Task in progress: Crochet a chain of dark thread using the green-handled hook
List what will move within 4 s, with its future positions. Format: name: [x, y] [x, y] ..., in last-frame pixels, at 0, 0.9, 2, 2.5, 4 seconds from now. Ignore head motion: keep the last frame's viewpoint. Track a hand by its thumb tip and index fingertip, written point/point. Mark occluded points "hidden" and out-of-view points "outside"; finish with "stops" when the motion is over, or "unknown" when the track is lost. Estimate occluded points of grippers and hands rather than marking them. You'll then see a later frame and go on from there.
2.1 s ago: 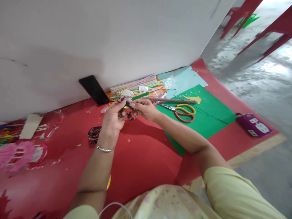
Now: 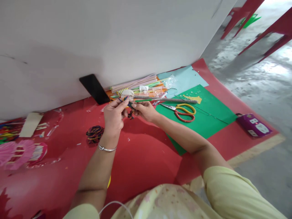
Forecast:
green-handled crochet hook: [139, 100] [139, 101] [139, 101] [140, 100] [148, 101]
dark multicolored crochet chain: [130, 111] [130, 108] [132, 110] [133, 112] [137, 111]
left hand: [131, 99]/[127, 103] [127, 95]/[125, 100] [130, 99]/[127, 101] [134, 105]/[130, 99] [136, 112]/[135, 101]
right hand: [129, 104]/[132, 109] [135, 90]/[137, 104] [137, 88]/[136, 104] [136, 92]/[138, 106] [138, 101]/[141, 107]

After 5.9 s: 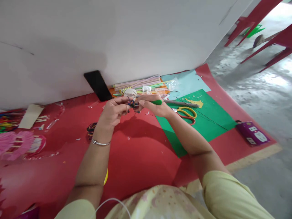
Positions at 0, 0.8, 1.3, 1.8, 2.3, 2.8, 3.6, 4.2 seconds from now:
dark multicolored crochet chain: [135, 106] [133, 109] [131, 110] [130, 114] [132, 112] [132, 112] [132, 106] [132, 111]
left hand: [132, 108]/[133, 99] [131, 102]/[130, 95] [132, 102]/[130, 95] [133, 102]/[133, 98] [132, 105]/[130, 94] [132, 105]/[131, 94] [126, 95]/[131, 96] [130, 107]/[133, 95]
right hand: [139, 102]/[139, 109] [139, 99]/[135, 107] [142, 99]/[135, 106] [137, 104]/[134, 113] [139, 100]/[135, 110] [139, 100]/[135, 111] [137, 100]/[133, 109] [137, 104]/[135, 114]

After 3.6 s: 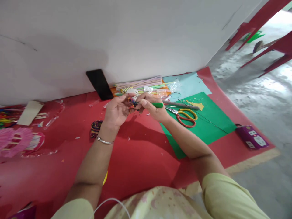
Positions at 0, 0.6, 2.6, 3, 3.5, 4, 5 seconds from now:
green-handled crochet hook: [151, 105] [151, 106] [143, 101] [144, 101] [147, 102] [151, 103] [142, 102]
dark multicolored crochet chain: [135, 106] [134, 111] [139, 105] [137, 107] [136, 113] [132, 113] [136, 104]
left hand: [129, 95]/[134, 96] [132, 107]/[135, 95] [139, 101]/[127, 85] [139, 101]/[132, 88] [139, 106]/[134, 90] [136, 109]/[135, 93] [134, 103]/[130, 89]
right hand: [140, 101]/[135, 109] [140, 104]/[137, 114] [148, 92]/[140, 106] [149, 91]/[141, 106] [148, 98]/[142, 108] [145, 107]/[142, 110] [142, 89]/[137, 105]

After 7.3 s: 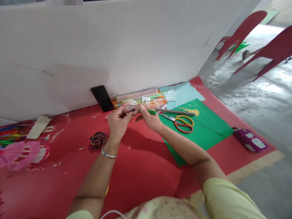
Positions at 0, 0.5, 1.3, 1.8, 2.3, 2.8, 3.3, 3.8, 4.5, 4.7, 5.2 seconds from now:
dark multicolored crochet chain: [133, 111] [134, 111] [135, 120] [134, 120] [134, 120] [134, 122] [135, 121] [136, 118] [133, 119] [134, 121] [137, 117]
left hand: [134, 111]/[129, 103] [135, 112]/[131, 102] [133, 120]/[134, 109] [132, 121]/[135, 109] [133, 121]/[135, 109] [133, 122]/[136, 110] [134, 123]/[137, 111] [132, 119]/[134, 109] [134, 118]/[134, 108] [134, 116]/[131, 106] [137, 119]/[134, 106]
right hand: [141, 105]/[135, 113] [141, 105]/[136, 111] [139, 106]/[138, 114] [138, 102]/[138, 115] [140, 101]/[139, 114] [136, 108]/[140, 117] [139, 112]/[139, 118] [139, 111]/[140, 119] [137, 104]/[137, 115] [141, 101]/[137, 111] [144, 103]/[140, 113]

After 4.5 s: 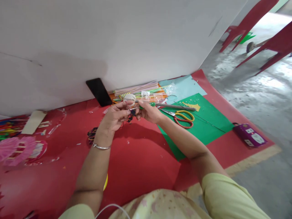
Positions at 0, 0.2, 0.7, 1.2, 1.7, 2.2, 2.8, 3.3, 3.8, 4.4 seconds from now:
green-handled crochet hook: [142, 106] [142, 104] [145, 104] [145, 105] [145, 107] [147, 108] [152, 107] [144, 120] [149, 118] [144, 107]
dark multicolored crochet chain: [132, 114] [133, 116] [136, 112] [137, 113] [138, 116] [139, 118] [139, 117] [133, 108] [129, 111] [136, 121]
right hand: [136, 99]/[136, 109] [140, 95]/[136, 106] [143, 97]/[139, 108] [141, 97]/[139, 110] [137, 101]/[140, 111] [137, 104]/[139, 111] [141, 105]/[139, 113] [132, 115]/[134, 112] [135, 116]/[134, 117] [137, 102]/[136, 112]

